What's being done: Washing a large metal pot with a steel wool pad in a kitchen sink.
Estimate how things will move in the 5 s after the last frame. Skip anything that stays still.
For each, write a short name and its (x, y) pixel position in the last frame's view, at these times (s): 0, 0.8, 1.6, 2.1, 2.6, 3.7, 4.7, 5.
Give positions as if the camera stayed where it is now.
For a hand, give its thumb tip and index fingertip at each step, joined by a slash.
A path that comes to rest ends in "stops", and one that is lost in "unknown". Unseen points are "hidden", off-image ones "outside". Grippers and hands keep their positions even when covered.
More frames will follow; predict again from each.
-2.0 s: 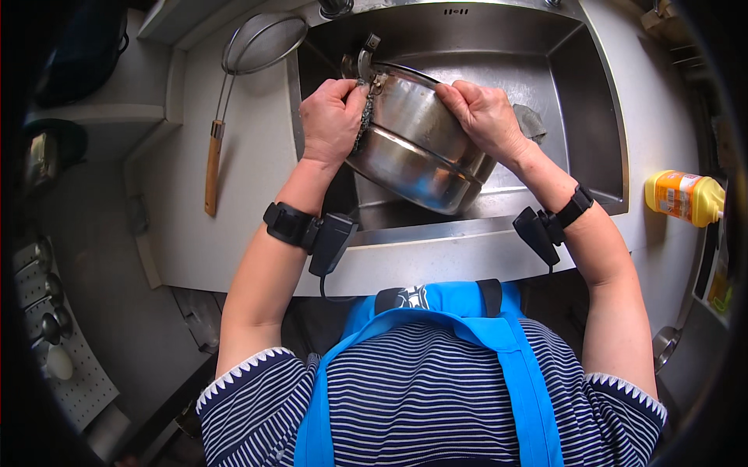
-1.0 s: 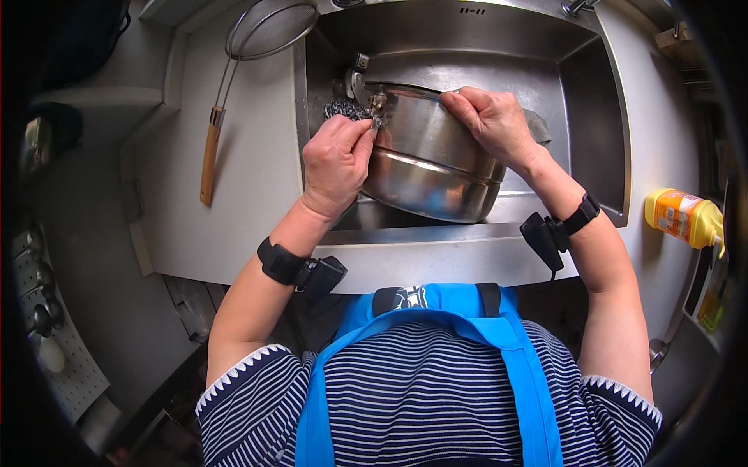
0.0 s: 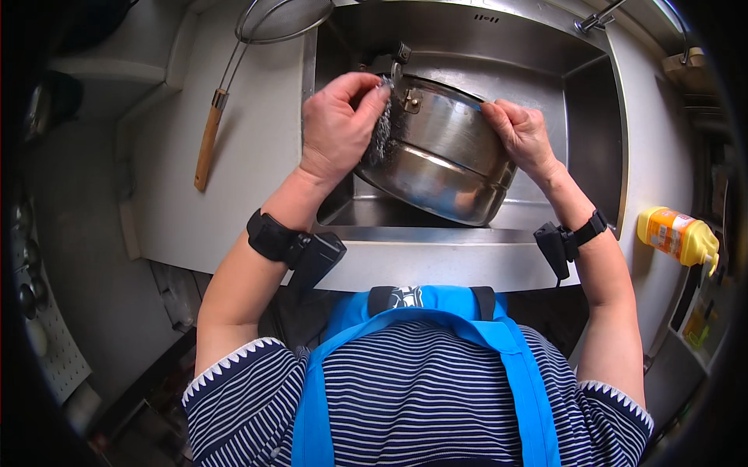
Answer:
steel wool pad: (380, 126) (386, 105) (388, 114) (376, 119) (378, 119) (359, 156) (389, 77) (376, 100)
left hand: (385, 89)/(384, 86) (397, 54)/(386, 67) (400, 65)/(386, 75) (381, 65)/(377, 77) (384, 63)/(391, 78) (376, 117)/(372, 120) (395, 58)/(384, 57) (380, 85)/(369, 90)
right hand: (484, 109)/(484, 116) (476, 103)/(487, 121) (473, 104)/(486, 122) (464, 108)/(482, 124) (469, 106)/(485, 124) (487, 109)/(491, 123) (508, 120)/(499, 125) (501, 118)/(502, 133)

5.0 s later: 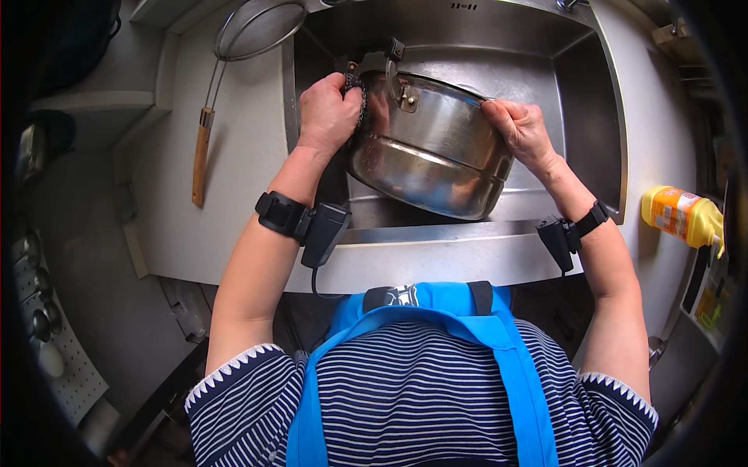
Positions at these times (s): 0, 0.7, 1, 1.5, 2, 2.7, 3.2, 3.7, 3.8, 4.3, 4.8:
large stainless steel pot: (430, 144) (435, 133) (440, 133) (446, 132) (447, 131) (448, 131) (440, 152) (458, 146) (453, 148) (432, 128) (443, 119)
steel wool pad: (356, 99) (399, 61) (394, 64) (388, 93) (392, 81) (370, 92) (352, 136) (375, 176) (390, 173) (432, 124) (485, 79)
left hand: (359, 84)/(349, 90) (397, 64)/(385, 71) (395, 69)/(385, 72) (422, 130)/(426, 116) (409, 108)/(408, 92) (412, 127)/(412, 96) (359, 123)/(362, 108) (401, 143)/(394, 136) (421, 132)/(412, 128) (437, 57)/(428, 65) (413, 69)/(417, 66)
right hand: (483, 106)/(488, 120) (460, 101)/(474, 101) (469, 83)/(478, 99) (473, 83)/(481, 98) (475, 85)/(486, 102) (479, 87)/(486, 103) (476, 98)/(504, 113) (485, 68)/(497, 74) (491, 64)/(501, 62) (435, 138)/(450, 103) (504, 81)/(499, 48)

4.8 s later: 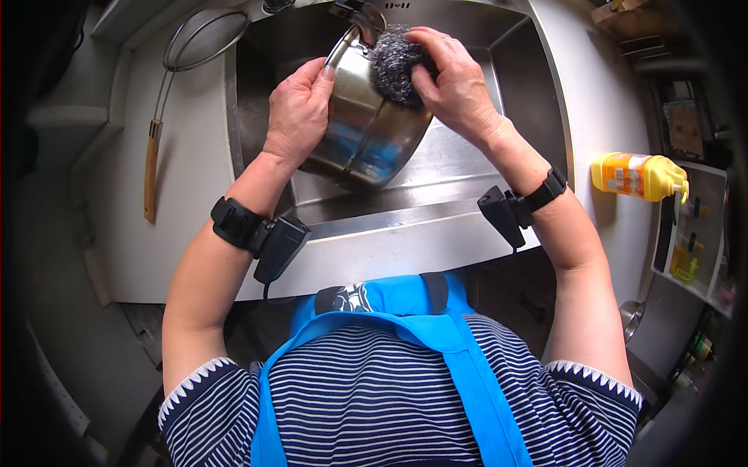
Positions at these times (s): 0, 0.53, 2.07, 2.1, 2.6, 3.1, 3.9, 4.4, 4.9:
large stainless steel pot: (365, 113) (361, 109) (328, 124) (329, 124) (328, 123) (336, 120) (332, 124) (331, 122) (327, 128)
steel wool pad: (400, 68) (395, 41) (337, 95) (339, 90) (344, 84) (357, 67) (363, 70) (368, 70) (377, 79)
left hand: (331, 68)/(338, 67) (313, 87)/(318, 92) (299, 64)/(295, 81) (299, 64)/(295, 82) (295, 62)/(292, 80) (299, 61)/(297, 77) (297, 64)/(296, 79) (298, 65)/(297, 82) (297, 60)/(314, 74)
right hand: (418, 67)/(411, 36) (397, 56)/(400, 36) (343, 87)/(349, 78) (343, 85)/(350, 77) (346, 89)/(341, 82) (356, 69)/(349, 58) (361, 105)/(347, 92) (362, 110)/(347, 96) (345, 119)/(324, 98)

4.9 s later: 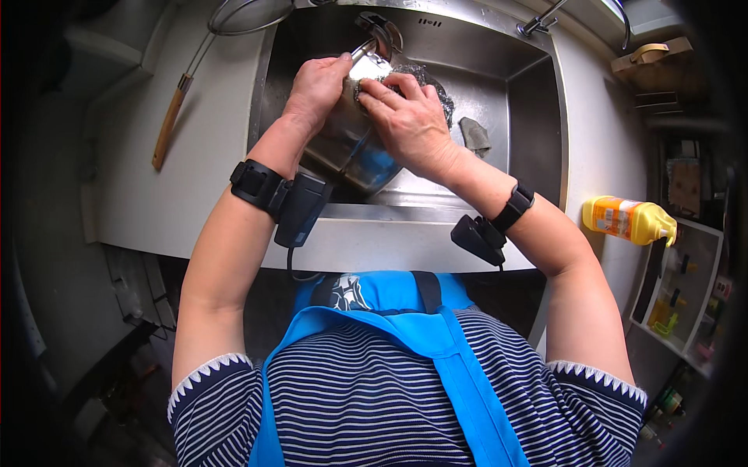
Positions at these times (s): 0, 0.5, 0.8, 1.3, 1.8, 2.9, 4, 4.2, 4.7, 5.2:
large stainless steel pot: (360, 123) (365, 127) (369, 125) (383, 117) (378, 120) (372, 136) stops
steel wool pad: (421, 89) (416, 75) (398, 69) (444, 72) (441, 85) (441, 120) (438, 118) (439, 115) stops
left hand: (349, 51)/(360, 70) (347, 67)/(345, 86) (348, 69)/(346, 90) (371, 71)/(353, 91) (365, 68)/(343, 82) (386, 75)/(364, 92) stops
right hand: (382, 118)/(368, 93) (380, 99)/(365, 79) (397, 78)/(392, 70) (425, 41)/(421, 35) (416, 60)/(411, 56) (423, 86)/(423, 81) (419, 87)/(427, 72) (424, 81)/(439, 53) (406, 87)/(417, 52) (416, 91)/(422, 63)

